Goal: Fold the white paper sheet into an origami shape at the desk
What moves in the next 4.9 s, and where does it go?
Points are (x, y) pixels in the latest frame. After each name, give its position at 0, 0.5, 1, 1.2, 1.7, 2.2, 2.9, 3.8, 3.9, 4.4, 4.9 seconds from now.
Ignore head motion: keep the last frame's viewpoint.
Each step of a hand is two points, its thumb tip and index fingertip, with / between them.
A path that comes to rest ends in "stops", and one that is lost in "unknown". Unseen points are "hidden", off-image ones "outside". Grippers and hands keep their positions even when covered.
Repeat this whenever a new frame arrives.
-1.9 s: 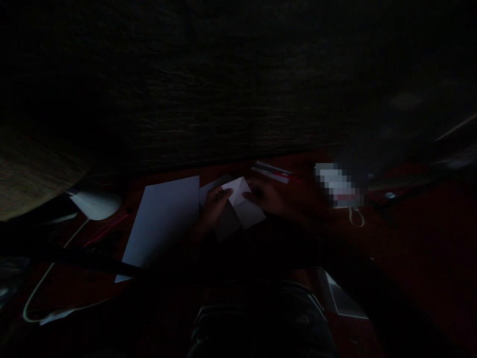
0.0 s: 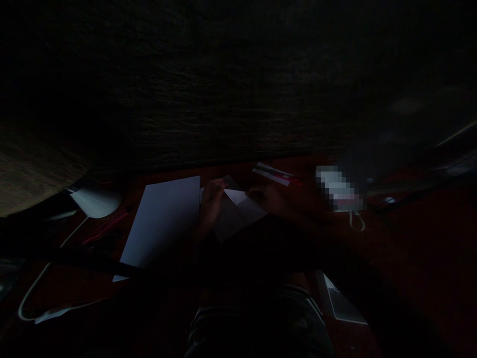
small folded white origami paper: (244, 207) (248, 210) (247, 212) (248, 211) (247, 211) (246, 211) (245, 211) (246, 210) (245, 206) (242, 206) (236, 191)
left hand: (223, 183)/(224, 183) (243, 211)/(249, 202) (240, 208)/(246, 207) (238, 208)/(242, 209) (236, 204)/(241, 206) (234, 205)/(243, 203) (233, 206)/(237, 199) (233, 198)/(234, 199) (234, 194)/(232, 200) (234, 196)/(233, 199) (223, 188)/(222, 185)
right hand: (246, 194)/(244, 199) (248, 200)/(246, 199) (254, 202)/(250, 201) (255, 202)/(253, 204) (254, 202)/(253, 205) (252, 202)/(250, 203) (255, 203)/(258, 203) (249, 197)/(244, 197) (248, 194)/(242, 192) (243, 200)/(242, 197) (267, 180)/(248, 177)

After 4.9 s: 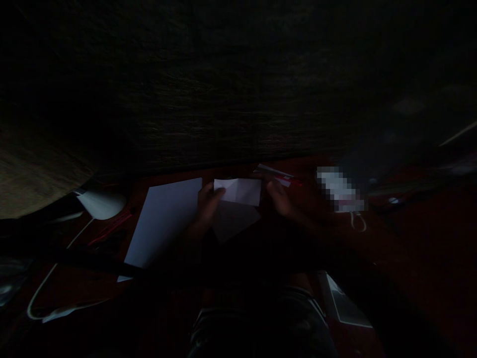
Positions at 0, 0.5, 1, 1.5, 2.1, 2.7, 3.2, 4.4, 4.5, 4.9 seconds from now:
small folded white origami paper: (238, 192) (242, 187) (239, 193) (247, 188) (241, 190) (245, 195) (250, 201) (246, 214) stops
left hand: (225, 189)/(224, 187) (233, 194)/(228, 185) (230, 192)/(233, 189) (236, 195)/(240, 193) (245, 206)/(244, 193) (236, 192)/(234, 191) (237, 196)/(229, 191) (237, 209)/(242, 205) (239, 210)/(241, 203) (242, 210)/(243, 199)
right hand: (267, 181)/(249, 178) (248, 193)/(247, 193) (249, 195)/(246, 193) (254, 182)/(255, 191) (247, 192)/(245, 194) (252, 194)/(246, 195) (252, 190)/(249, 188) (249, 206)/(247, 202) (249, 206)/(248, 203) (248, 210)/(248, 206)

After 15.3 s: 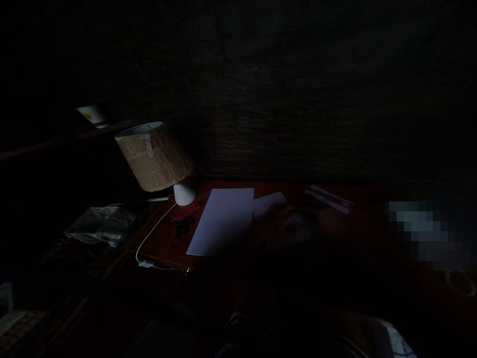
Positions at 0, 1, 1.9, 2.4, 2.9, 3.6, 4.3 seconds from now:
left hand: (298, 232)/(303, 213) (296, 229)/(303, 212) (296, 228)/(304, 211) (296, 228)/(301, 213) (295, 228)/(302, 213) (294, 227)/(300, 212) (294, 223)/(297, 210)
right hand: (307, 214)/(298, 212) (305, 213)/(299, 211) (311, 215)/(299, 210) (320, 214)/(313, 216) (319, 213)/(313, 214) (302, 218)/(295, 212) (302, 217)/(297, 212)

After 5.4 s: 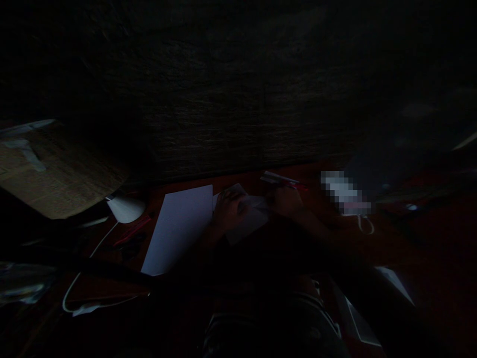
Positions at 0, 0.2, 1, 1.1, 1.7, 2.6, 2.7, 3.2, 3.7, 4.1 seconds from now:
small folded white origami paper: (254, 208) (254, 208) (253, 208) (254, 208) (253, 208) (252, 212) (252, 212) (253, 214) (256, 218) (252, 218)
right hand: (269, 199)/(268, 200) (270, 198)/(270, 200) (260, 204)/(254, 196) (261, 203)/(255, 198) (261, 198)/(257, 199) (259, 199)/(253, 195) (259, 200)/(253, 197) (260, 199)/(257, 197) (258, 200)/(255, 194) (258, 195)/(256, 197)

